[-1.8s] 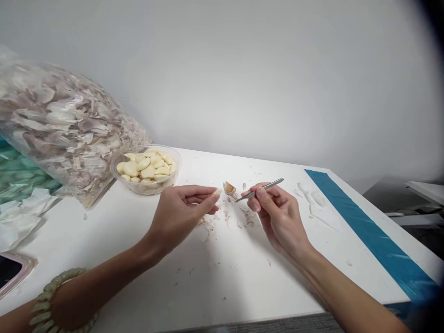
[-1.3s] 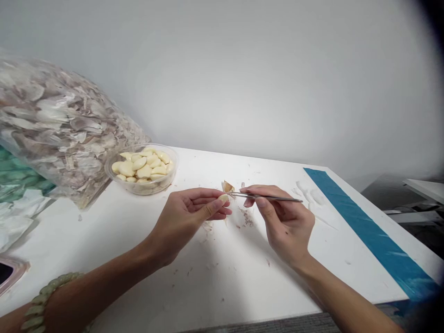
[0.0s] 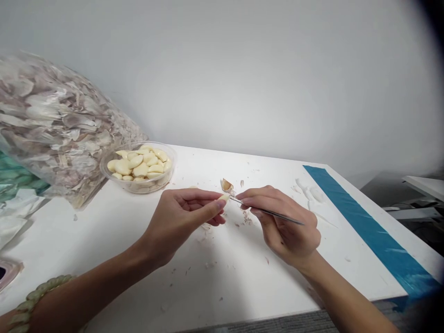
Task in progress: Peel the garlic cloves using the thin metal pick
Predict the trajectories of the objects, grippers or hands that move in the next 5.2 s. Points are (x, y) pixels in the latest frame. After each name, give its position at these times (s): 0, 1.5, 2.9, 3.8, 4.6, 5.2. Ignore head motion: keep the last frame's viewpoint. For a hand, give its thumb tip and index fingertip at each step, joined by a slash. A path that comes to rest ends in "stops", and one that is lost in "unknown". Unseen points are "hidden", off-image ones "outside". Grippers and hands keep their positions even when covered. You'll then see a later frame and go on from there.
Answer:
thin metal pick: (266, 211) (264, 195) (266, 192) (265, 198) (266, 209) (263, 214)
left hand: (226, 205)/(225, 197) (229, 210)/(228, 207) (224, 198)/(227, 204) (228, 205)/(228, 199) (224, 201)/(226, 200) (220, 194)/(224, 199)
right hand: (256, 210)/(243, 203) (254, 198)/(242, 196) (259, 193)/(248, 193) (256, 203)/(244, 195) (255, 211)/(242, 207) (253, 215)/(239, 214)

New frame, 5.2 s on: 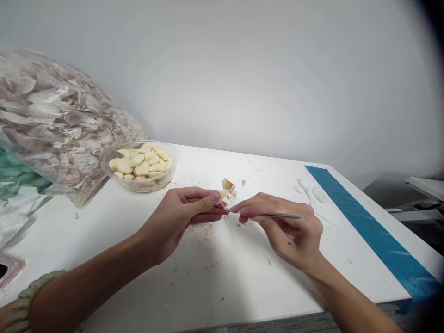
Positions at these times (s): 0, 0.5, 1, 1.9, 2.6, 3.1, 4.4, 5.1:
thin metal pick: (266, 215) (265, 215) (270, 210) (272, 205) (278, 196) (288, 189) (266, 209) (266, 212)
left hand: (222, 194)/(226, 199) (220, 190)/(222, 199) (219, 191)/(222, 200) (222, 193)/(229, 200) (222, 194)/(226, 205) (224, 198)/(226, 207) (226, 199)/(229, 207) (228, 202)/(230, 210)
right hand: (255, 215)/(242, 215) (255, 215)/(242, 216) (258, 211)/(248, 211) (260, 207)/(249, 203) (265, 198)/(256, 193) (276, 189)/(266, 183) (253, 212)/(243, 199) (252, 213)/(242, 203)

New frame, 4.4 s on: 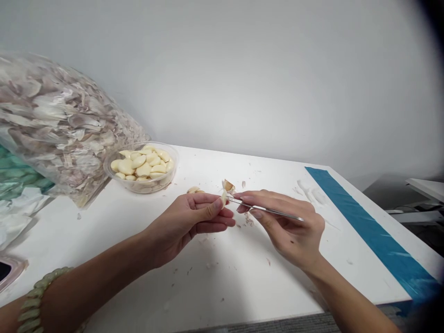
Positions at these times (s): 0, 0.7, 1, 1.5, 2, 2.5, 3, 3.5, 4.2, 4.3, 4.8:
thin metal pick: (266, 209) (266, 212) (267, 207) (271, 201) (269, 203) (269, 204) (271, 201) (272, 200) (257, 194) (259, 195) (268, 203)
left hand: (227, 200)/(230, 208) (228, 203)/(230, 211) (229, 203)/(232, 210) (233, 208)/(233, 214) (231, 207)/(233, 213) (231, 208)/(233, 214) (237, 209)/(234, 217) (234, 206)/(240, 220) (223, 195)/(234, 204) (224, 195)/(232, 205) (229, 195)/(229, 210)
right hand: (253, 212)/(243, 200) (252, 214)/(242, 203) (256, 209)/(245, 199) (258, 204)/(250, 195) (257, 208)/(250, 199) (257, 208)/(249, 200) (258, 204)/(250, 197) (261, 201)/(251, 196) (249, 198)/(240, 192) (252, 199)/(242, 191) (255, 206)/(254, 198)

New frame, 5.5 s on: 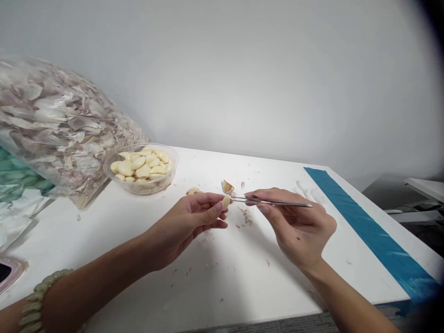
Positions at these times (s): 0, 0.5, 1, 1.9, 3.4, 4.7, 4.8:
thin metal pick: (270, 202) (271, 203) (269, 207) (270, 203) (268, 211) (265, 210) (265, 209)
left hand: (231, 205)/(232, 208) (232, 206)/(237, 207) (233, 209)/(233, 208) (232, 204)/(237, 216) (230, 204)/(234, 208) stops
right hand: (257, 207)/(259, 198) (256, 207)/(258, 198) (255, 211)/(256, 204) (258, 206)/(259, 199) (255, 211)/(255, 206) (254, 209)/(249, 205) (254, 210)/(248, 204)

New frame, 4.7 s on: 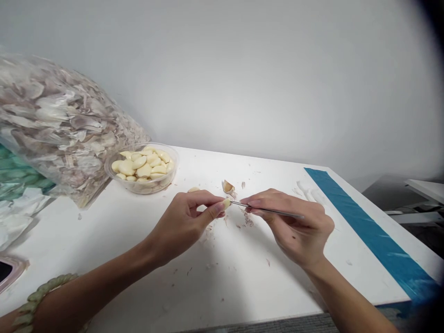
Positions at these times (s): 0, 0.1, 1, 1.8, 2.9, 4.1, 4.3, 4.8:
left hand: (230, 206)/(236, 209) (229, 204)/(235, 207) (229, 203)/(233, 209) (229, 203)/(232, 210) (229, 203)/(234, 209) (225, 198)/(229, 207) (227, 201)/(229, 208) (229, 202)/(232, 203)

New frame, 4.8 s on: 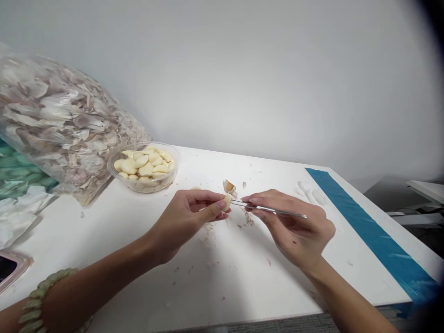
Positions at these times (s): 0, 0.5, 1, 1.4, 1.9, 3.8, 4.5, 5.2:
thin metal pick: (268, 209) (268, 213) (268, 216) (260, 226) (236, 201) hidden hidden hidden
small pale garlic clove: (227, 202) (227, 203) (227, 201) (225, 198) (221, 193) hidden hidden hidden
left hand: (231, 202)/(234, 203) (232, 203)/(234, 205) (230, 201)/(233, 204) (227, 197)/(229, 201) (225, 193)/(229, 199) (206, 222)/(209, 221) (213, 204)/(214, 206) (231, 200)/(236, 200)
right hand: (253, 213)/(255, 203) (254, 214)/(254, 207) (255, 216)/(255, 210) (248, 226)/(241, 225) (243, 203)/(235, 200) unknown

